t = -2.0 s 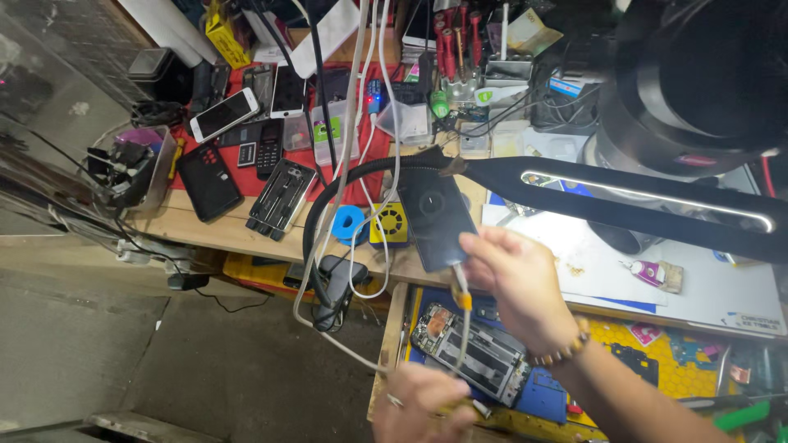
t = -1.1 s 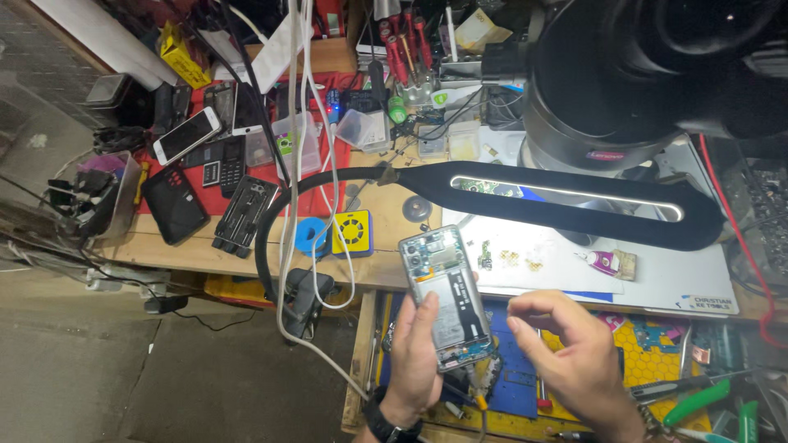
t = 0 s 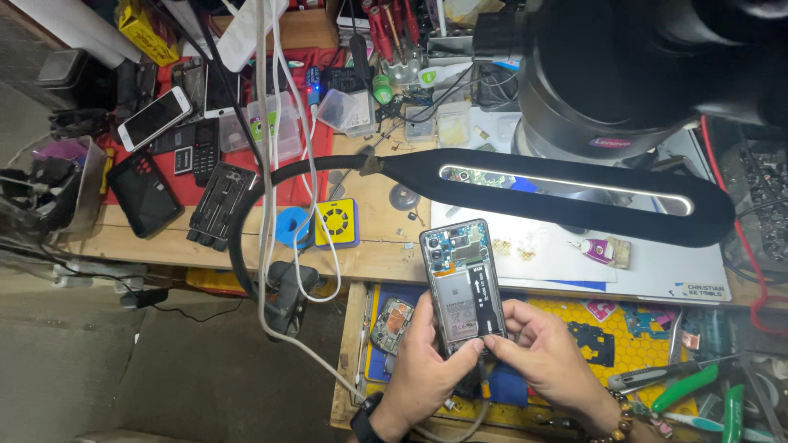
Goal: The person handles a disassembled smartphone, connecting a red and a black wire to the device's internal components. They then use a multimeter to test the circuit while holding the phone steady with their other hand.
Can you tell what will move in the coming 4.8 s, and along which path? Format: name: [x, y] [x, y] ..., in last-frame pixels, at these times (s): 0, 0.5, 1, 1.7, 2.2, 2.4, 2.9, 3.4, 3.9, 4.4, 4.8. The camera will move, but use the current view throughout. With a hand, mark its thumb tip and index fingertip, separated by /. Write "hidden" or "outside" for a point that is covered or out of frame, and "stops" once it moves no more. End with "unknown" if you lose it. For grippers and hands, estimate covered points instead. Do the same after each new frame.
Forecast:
opened smartphone: [463, 290] [465, 286] [468, 285] [470, 283] [485, 300] [490, 301] stops
left hand: [477, 343]/[464, 294] [476, 335]/[459, 283] [476, 332]/[460, 281] [481, 333]/[462, 279] [494, 350]/[473, 287] [499, 352]/[479, 290] [499, 354]/[479, 293] [501, 345]/[483, 285] [501, 350]/[485, 290] [499, 349]/[480, 288] [498, 350]/[479, 290]
right hand: [491, 341]/[479, 325] [488, 338]/[478, 324] [489, 332]/[481, 319] [491, 331]/[482, 320] [511, 278]/[499, 264] [505, 274]/[497, 265] [506, 278]/[498, 269] [507, 275]/[498, 261] [510, 275]/[501, 260] [515, 274]/[502, 267] [516, 275]/[503, 267]

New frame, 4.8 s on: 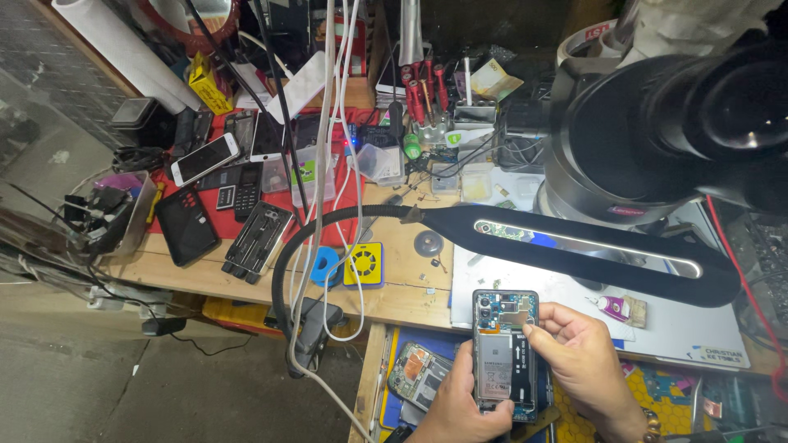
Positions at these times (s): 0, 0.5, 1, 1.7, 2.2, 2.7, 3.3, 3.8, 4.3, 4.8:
left hand: [509, 405]/[490, 341] [507, 409]/[490, 342] [506, 410]/[489, 345] [499, 351]/[494, 345] [493, 358]/[493, 346] [490, 365]/[492, 347] [492, 387]/[488, 344] [464, 331]/[462, 323] [490, 336]/[490, 323] [489, 338]/[489, 325]

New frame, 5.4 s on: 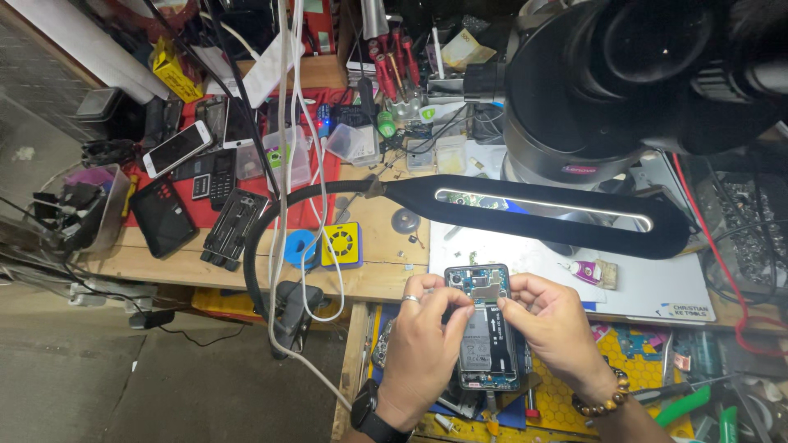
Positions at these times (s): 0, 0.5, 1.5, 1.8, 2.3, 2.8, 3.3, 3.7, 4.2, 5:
left hand: [467, 309]/[463, 302] [467, 304]/[454, 302] [473, 303]/[456, 292] [470, 317]/[441, 273] [475, 322]/[473, 290] [477, 321]/[475, 290] [482, 327]/[480, 293] [478, 325]/[475, 291] stops
right hand: [501, 302]/[491, 292] [495, 303]/[487, 294] [497, 305]/[488, 293] [502, 302]/[494, 291] [494, 312]/[495, 294] [484, 320]/[483, 301] [489, 318]/[493, 304] [498, 323]/[491, 303] [500, 345]/[484, 311] [509, 347]/[498, 312]

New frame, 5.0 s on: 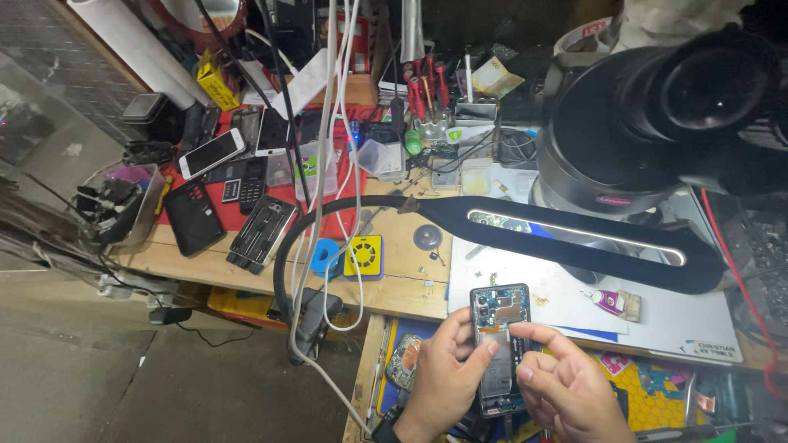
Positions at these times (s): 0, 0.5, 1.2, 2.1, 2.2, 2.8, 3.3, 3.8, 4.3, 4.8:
opened smartphone: [502, 349] [491, 338] [491, 323] [483, 321] [484, 320] [515, 355] [522, 360] [520, 362] [511, 367] [531, 380]
white charging cable with yellow tape: [320, 370] [321, 372] [336, 377] [349, 343] [350, 340] [339, 332] stops
left hand: [494, 346]/[490, 314] [480, 327]/[473, 295] [474, 318]/[466, 290] [473, 315]/[468, 284] [473, 314]/[470, 283] [499, 340]/[500, 308] [507, 344]/[516, 311] [502, 342]/[514, 310] [504, 327]/[514, 314] [510, 335]/[526, 325]
right hand: [524, 370]/[514, 334] [532, 373]/[535, 352] [515, 402]/[531, 396] unknown

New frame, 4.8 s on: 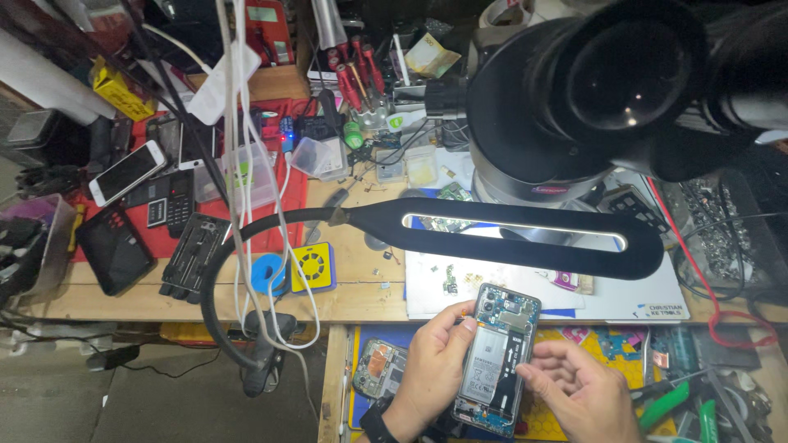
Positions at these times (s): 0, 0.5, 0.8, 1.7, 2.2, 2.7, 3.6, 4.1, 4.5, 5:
opened smartphone: [497, 358] [508, 342] [507, 334] [504, 330] [505, 326] [502, 321] [504, 324] [497, 329] [489, 320] [498, 309]
left hand: [471, 320]/[486, 306] [465, 319]/[464, 300] [446, 310]/[445, 297] [429, 281]/[425, 272] [435, 265]/[432, 256] [438, 264]/[436, 257] [453, 244]/[442, 245] [435, 314]/[428, 314] [462, 372]/[462, 347] [468, 351]/[474, 335]
right hand: [528, 369]/[533, 352] [537, 348]/[522, 331] [533, 332]/[520, 321] [529, 329]/[534, 318] [530, 318]/[536, 303] [529, 320]/[537, 306] [544, 342]/[558, 323] [617, 355]/[632, 341] outside outside

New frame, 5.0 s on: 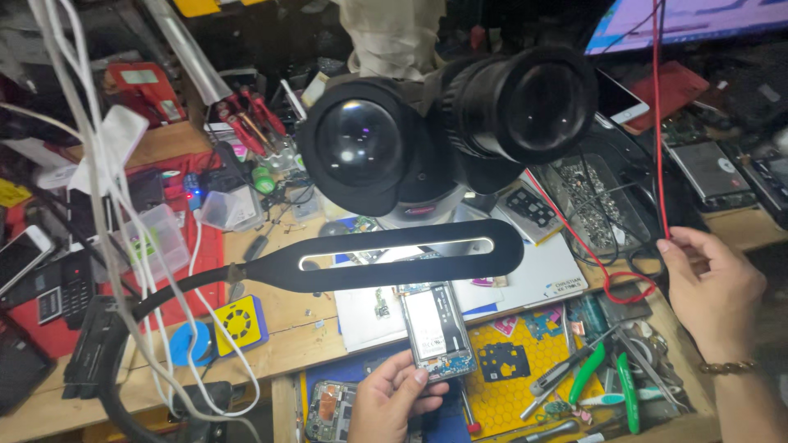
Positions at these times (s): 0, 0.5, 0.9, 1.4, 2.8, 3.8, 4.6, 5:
red multimeter probe with lead: [659, 160] [704, 161] [679, 179] [698, 207] [717, 227] [410, 376] [386, 371] [391, 377]
black multimeter probe with lead: hidden hidden hidden hidden hidden [500, 382] [505, 339] [497, 355]
left hand: [419, 373]/[424, 354] [415, 386]/[408, 363] [426, 413]/[419, 389] [454, 433]/[448, 420] [703, 441]/[723, 420] [411, 354]/[405, 338] [411, 331]/[403, 320] [411, 334]/[399, 325]
right hand: [668, 246]/[677, 239] [706, 256]/[721, 243] [674, 289]/[683, 279] [702, 339]/[706, 338] outside/[654, 436] [479, 375]/[478, 356] [469, 325]/[472, 307] [465, 333]/[465, 321]

